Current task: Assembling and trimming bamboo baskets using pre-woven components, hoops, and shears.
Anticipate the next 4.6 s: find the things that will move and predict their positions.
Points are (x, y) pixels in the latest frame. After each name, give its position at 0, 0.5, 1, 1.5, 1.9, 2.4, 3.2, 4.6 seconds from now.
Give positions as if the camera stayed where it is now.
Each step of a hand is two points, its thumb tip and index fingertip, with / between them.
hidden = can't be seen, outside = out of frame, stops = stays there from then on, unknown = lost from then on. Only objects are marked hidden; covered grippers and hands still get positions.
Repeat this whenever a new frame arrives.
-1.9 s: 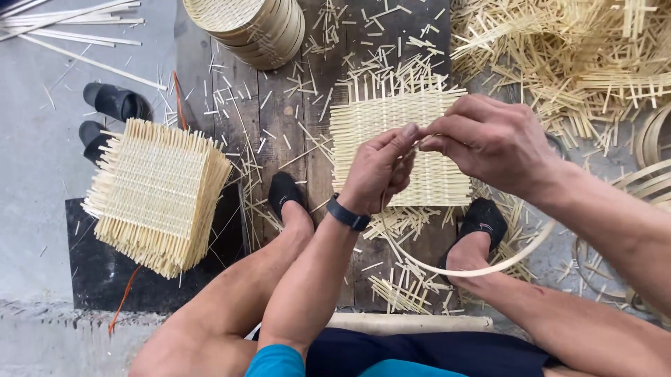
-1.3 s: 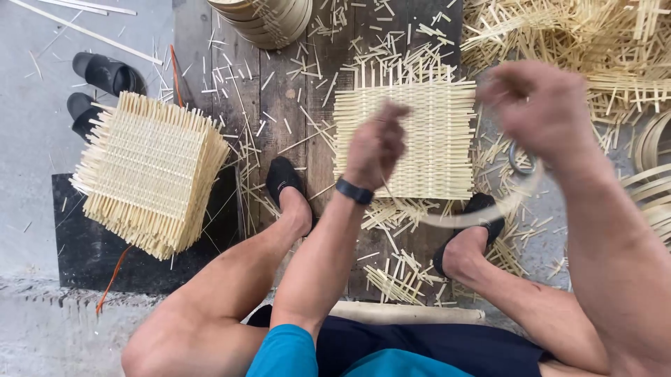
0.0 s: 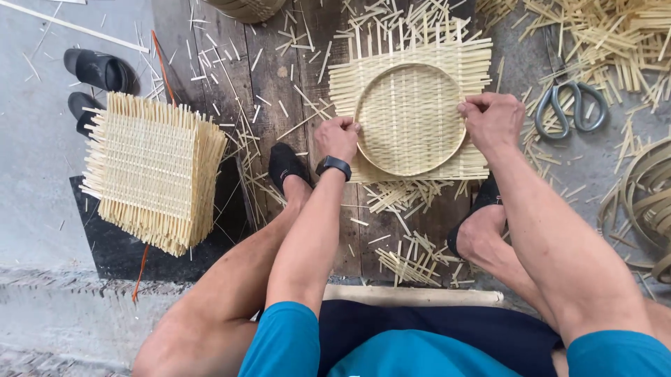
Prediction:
woven bamboo mat: (410, 110) (410, 110) (410, 110) (416, 107) (423, 105) (417, 120) (448, 69) (446, 79)
bamboo hoop: (410, 119) (412, 121) (414, 117) (416, 131) (419, 119) (419, 127) (440, 87) hidden
round wooden mold with handle: hidden hidden hidden hidden hidden hidden (450, 91) (443, 113)
large metal shears: (564, 89) (564, 89) (564, 89) (564, 89) (564, 89) (564, 89) (564, 89) (502, 127)
left hand: (357, 126)/(353, 122) (358, 124)/(353, 120) (360, 130)/(353, 125) (386, 92)/(379, 83) (402, 72)/(406, 71) (402, 69)/(403, 70) (419, 97)/(414, 68) (465, 136)/(446, 87)
right hand: (463, 104)/(468, 100) (467, 106)/(475, 101) (466, 106)/(475, 101) (397, 162)/(405, 116) (382, 176)/(385, 135) (399, 121)/(403, 96) (615, 81)/(620, 79) (497, 142)/(526, 128)

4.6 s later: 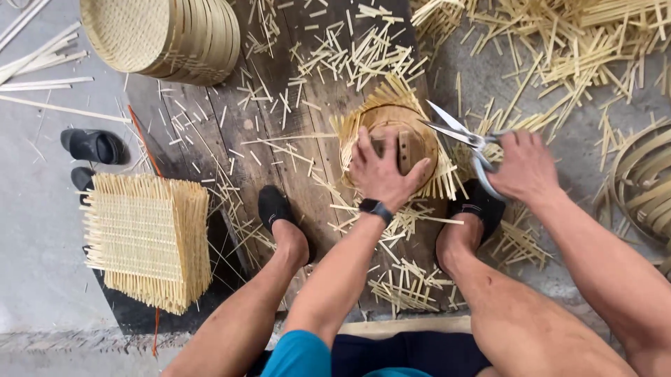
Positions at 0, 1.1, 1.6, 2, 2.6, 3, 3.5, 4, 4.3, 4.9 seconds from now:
woven bamboo mat: (392, 115) (402, 125) (394, 131) (394, 132) (402, 140) (393, 136) (391, 133) (401, 131) (405, 136) hidden
round wooden mold with handle: (396, 149) (410, 157) (404, 163) (404, 162) (412, 167) (400, 161) (401, 165) (403, 163) (404, 165) (409, 168)
large metal shears: (477, 145) (482, 129) (485, 133) (480, 141) (464, 139) (476, 127) (483, 143) (473, 146) (484, 143) (489, 145)
left hand: (426, 168)/(393, 124) (412, 184)/(432, 155) (429, 174)/(377, 132) (418, 185)/(384, 135) (401, 192)/(412, 136) (426, 166)/(396, 143) (423, 180)/(388, 132) (431, 179)/(395, 131) (424, 188)/(415, 136) (412, 204)/(431, 158)
right hand: (471, 164)/(505, 143) (494, 143)/(520, 131) (497, 155)/(522, 130) (495, 147)/(510, 140) (488, 143)/(501, 131) (486, 147)/(511, 125) (491, 154)/(507, 139) (473, 152)/(504, 138) (497, 145)/(512, 138) (497, 155)/(513, 146)

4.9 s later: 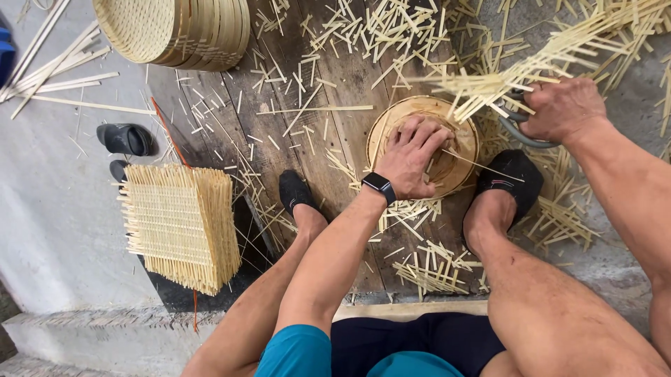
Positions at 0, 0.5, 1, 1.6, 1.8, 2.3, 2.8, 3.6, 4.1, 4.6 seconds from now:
woven bamboo mat: hidden hidden (422, 161) (417, 167) (419, 164) (424, 161) (413, 145) (397, 132) (390, 135) (260, 26)
bamboo hoop: hidden hidden (423, 161) (417, 167) (419, 164) (423, 162) (412, 147) (396, 135) (388, 137) (248, 33)
round wooden mold with handle: (423, 147) (423, 154) (421, 161) (416, 167) (418, 164) (423, 160) (411, 146) (520, 106) (597, 110) (601, 110)
large metal shears: (512, 113) (512, 99) (586, 83) stops
left hand: (429, 185)/(447, 133) (420, 188)/(454, 155) (424, 106)/(412, 103) (407, 106)/(400, 105) (366, 146)/(363, 148) (374, 161)/(372, 158) (389, 186)/(392, 184) (339, 136)/(354, 158) (447, 160)/(422, 131) (260, 112)/(265, 94)
right hand: (525, 121)/(544, 109) (533, 106)/(543, 101) (482, 146)/(493, 135) (460, 155)/(470, 151) (468, 157)/(475, 157) (475, 153)/(475, 153) (455, 163)/(453, 166) (549, 122)/(524, 93) (568, 127)/(662, 85) (578, 133)/(648, 118)

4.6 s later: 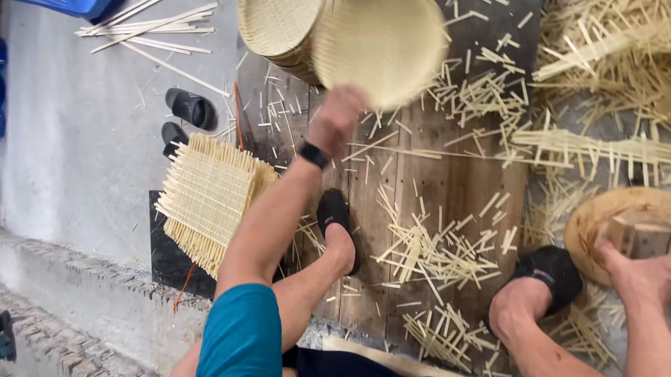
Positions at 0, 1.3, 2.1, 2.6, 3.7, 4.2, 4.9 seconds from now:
woven bamboo mat: (379, 47) (297, 5) stops
bamboo hoop: (379, 47) (280, 18) hidden hidden hidden hidden hidden
round wooden mold with handle: (627, 237) (469, 198) (463, 181) (463, 181) hidden hidden hidden
woven bamboo mat: (208, 199) (208, 199) (207, 183) (176, 142) (461, 180) (473, 187) (473, 187)
bamboo hoop: hidden hidden hidden hidden hidden outside (670, 230)
left hand: (352, 112)/(365, 100) (419, 190)/(412, 173) (254, 208)/(224, 187) (177, 170)/(176, 154) (401, 184)/(398, 173) (393, 158)/(357, 139) (511, 140)/(553, 145)
right hand: (603, 248)/(668, 259) (504, 210)/(498, 207) (503, 214)/(496, 221) (533, 210)/(524, 211) (579, 204)/(603, 193) outside outside

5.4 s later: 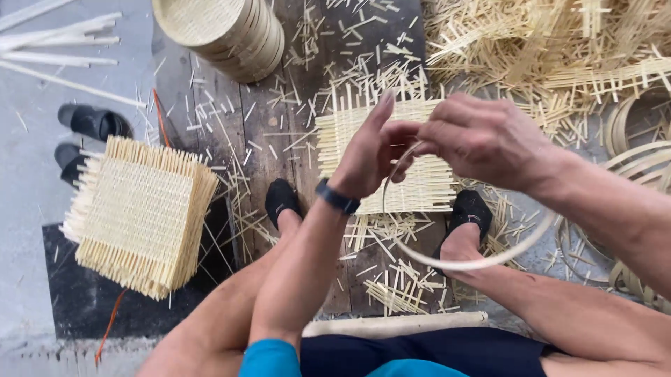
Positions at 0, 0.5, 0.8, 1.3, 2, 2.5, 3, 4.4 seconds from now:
bamboo hoop: (470, 204) (428, 158) (412, 143) (385, 136) (383, 160) (386, 164) (384, 164) (384, 159)
left hand: (386, 94)/(427, 139) (344, 113)/(369, 131) (335, 112)/(345, 128) (325, 129)/(327, 127) (338, 166)/(332, 163) (342, 170)/(334, 164) (340, 174)/(334, 171) (368, 119)/(363, 128)
right hand: (424, 140)/(427, 131) (432, 106)/(432, 102) (479, 92)/(470, 122) (437, 131)/(438, 127) (424, 149)/(428, 145) (426, 150)/(433, 145) (425, 150)/(431, 145) (386, 117)/(386, 123)

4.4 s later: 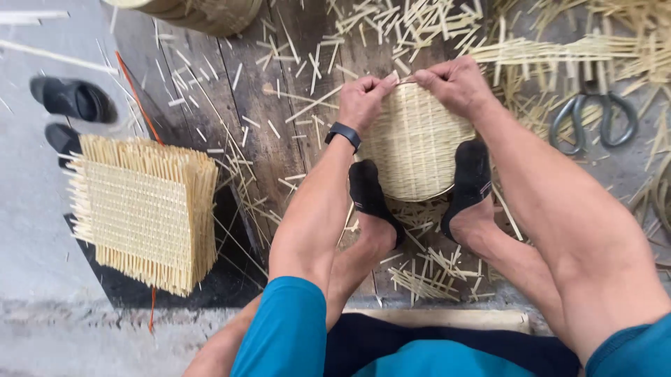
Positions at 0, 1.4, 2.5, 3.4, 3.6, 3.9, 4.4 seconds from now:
round wooden mold with handle: hidden (434, 125) (436, 139) (448, 145) (442, 153) (438, 155) (434, 147)
large metal shears: (591, 105) (591, 189) (508, 146) (497, 115) (502, 125) (489, 120) (487, 118)
woven bamboo mat: (411, 138) (470, 91) (449, 112) (472, 113) (467, 122) (463, 122) (461, 118)
left hand: (393, 85)/(388, 95) (449, 154)/(404, 97) (451, 160)/(432, 112) (447, 173)/(453, 121) (439, 179)/(456, 130) (410, 173)/(456, 134) (465, 143)/(409, 118)
right hand: (419, 84)/(419, 91) (563, 195)/(561, 208) (500, 167)/(534, 145) (506, 131)/(531, 115) (521, 133)/(534, 132) (509, 132)/(526, 116) (492, 136)/(527, 115)

